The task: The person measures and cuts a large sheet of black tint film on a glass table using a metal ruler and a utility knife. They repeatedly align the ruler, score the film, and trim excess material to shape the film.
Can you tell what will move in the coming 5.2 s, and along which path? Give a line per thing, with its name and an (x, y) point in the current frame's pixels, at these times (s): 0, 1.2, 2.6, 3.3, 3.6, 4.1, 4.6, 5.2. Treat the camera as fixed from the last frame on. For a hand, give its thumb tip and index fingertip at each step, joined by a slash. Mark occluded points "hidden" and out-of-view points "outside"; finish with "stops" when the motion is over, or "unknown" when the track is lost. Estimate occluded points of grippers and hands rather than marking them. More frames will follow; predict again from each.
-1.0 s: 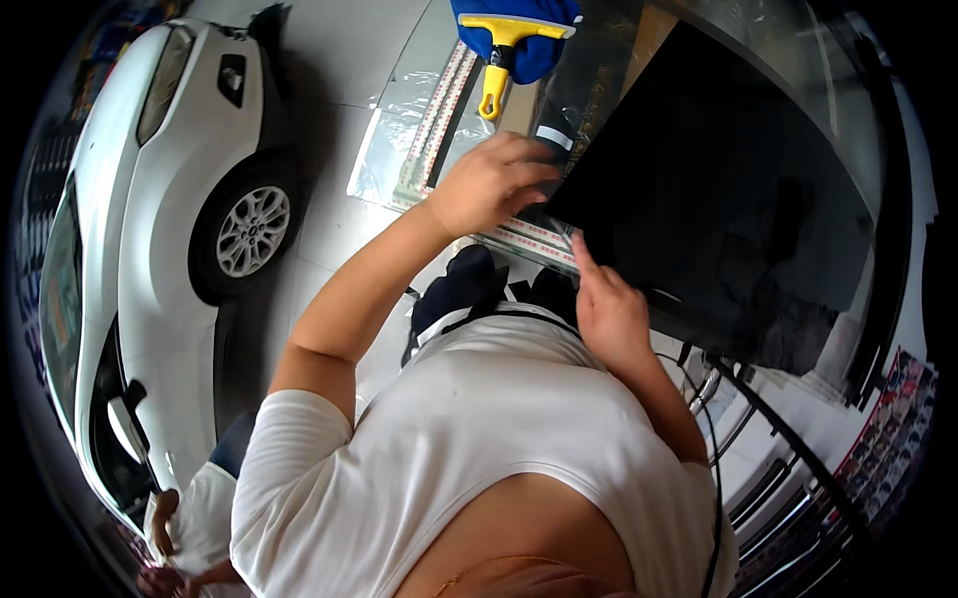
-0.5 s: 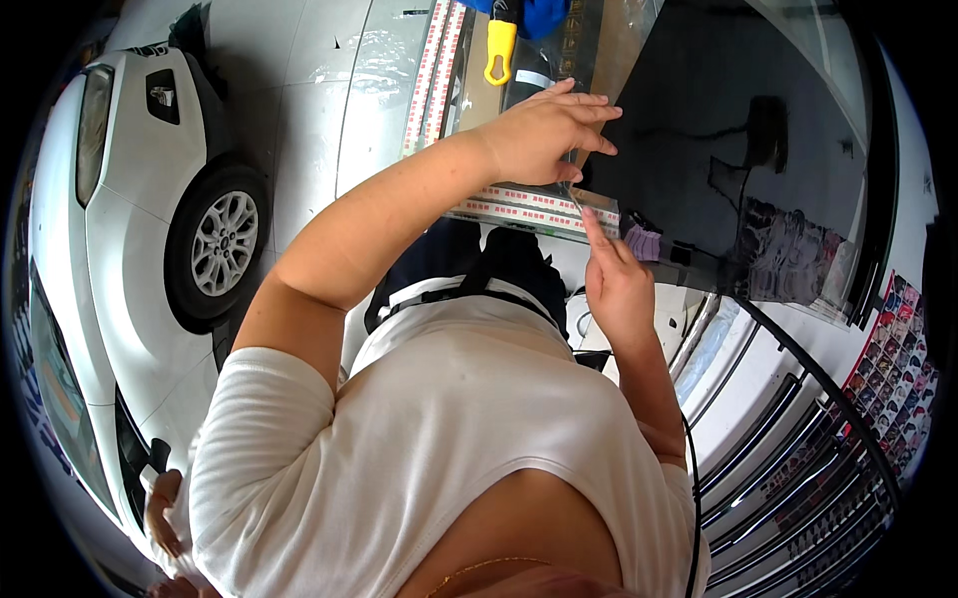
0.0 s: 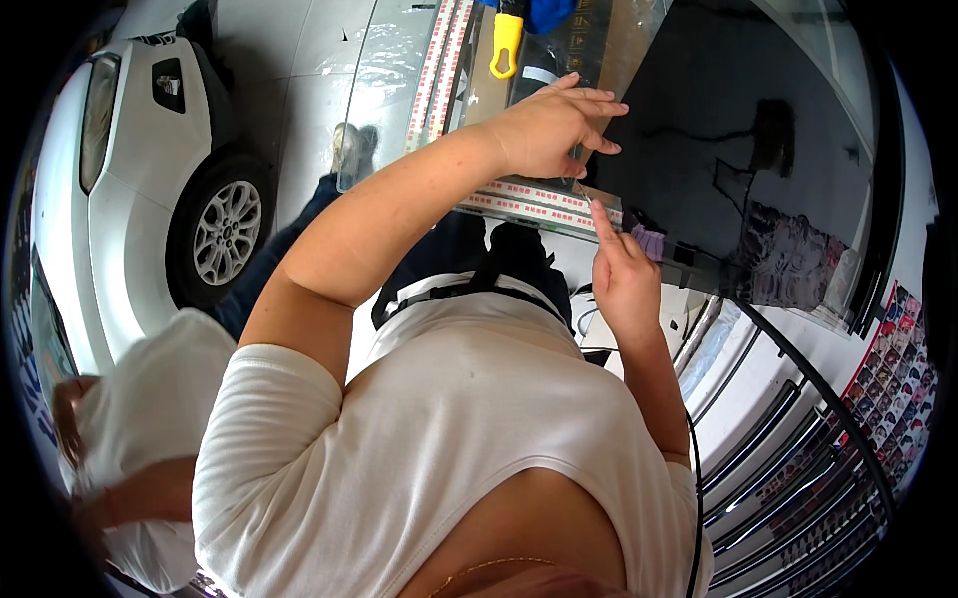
large black tint film sheet: (737, 157) (737, 157) (737, 157) (737, 157) (737, 157) (736, 175) (724, 155) (700, 149)
slim metal utility knife: (587, 199) (585, 199) (584, 225) (670, 230) (673, 229) (728, 299) (729, 295) (709, 293)
left hand: (575, 168)/(612, 154) (569, 160)/(611, 148) (550, 170)/(608, 147) (554, 233)/(596, 192) (553, 226)/(602, 195) (576, 189)/(590, 135) (595, 134)/(581, 103) (568, 58)/(556, 51)
right hand: (604, 252)/(597, 203) (599, 249)/(590, 204) (607, 268)/(598, 225) (663, 250)/(673, 233) (668, 246)/(675, 237) (734, 299)/(726, 299) (739, 284)/(726, 277) (704, 279)/(699, 274)

